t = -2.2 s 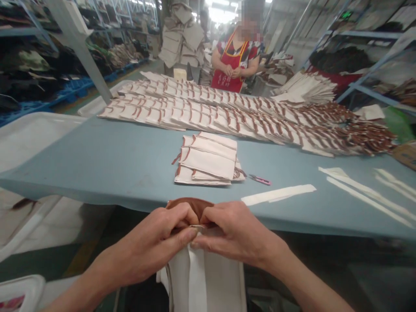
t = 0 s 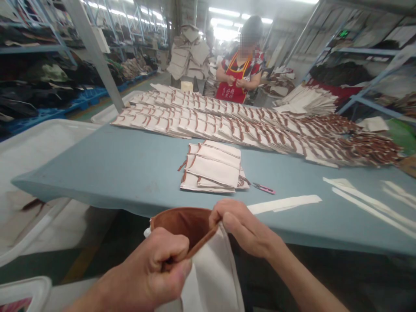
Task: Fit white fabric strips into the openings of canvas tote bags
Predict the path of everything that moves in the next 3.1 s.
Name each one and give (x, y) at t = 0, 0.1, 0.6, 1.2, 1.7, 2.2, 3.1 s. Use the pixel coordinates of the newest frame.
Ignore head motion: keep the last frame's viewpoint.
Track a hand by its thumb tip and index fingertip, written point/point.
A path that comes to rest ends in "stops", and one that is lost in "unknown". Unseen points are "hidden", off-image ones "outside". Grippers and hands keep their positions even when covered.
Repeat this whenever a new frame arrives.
cream canvas tote bag with brown lining: (202, 264) (195, 265) (192, 269) (204, 274) (208, 270) (207, 265) (210, 267)
left hand: (182, 264)/(163, 278) (171, 261)/(148, 278) (180, 252)/(181, 249) (202, 260)/(198, 269) (204, 249)/(203, 266) (211, 249)/(204, 267) (208, 244)/(202, 258)
right hand: (223, 218)/(213, 236) (221, 207)/(211, 230) (193, 244)/(206, 249) (205, 252)/(214, 254) (208, 256)/(218, 254) (211, 257)/(225, 256) (215, 258)/(220, 254)

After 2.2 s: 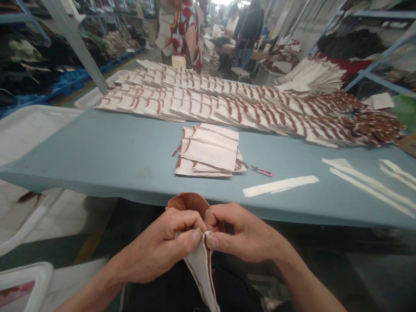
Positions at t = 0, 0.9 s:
left hand: (202, 235)/(196, 252) (200, 229)/(194, 243)

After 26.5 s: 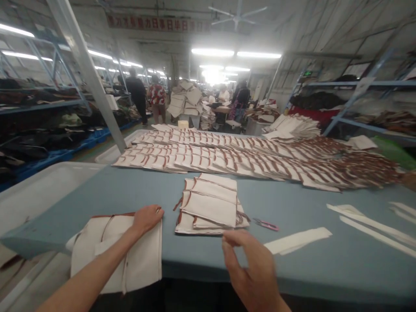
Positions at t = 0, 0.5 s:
cream canvas tote bag with brown lining: (118, 253) (130, 245)
left hand: (163, 214)/(159, 211) (161, 204)/(158, 212)

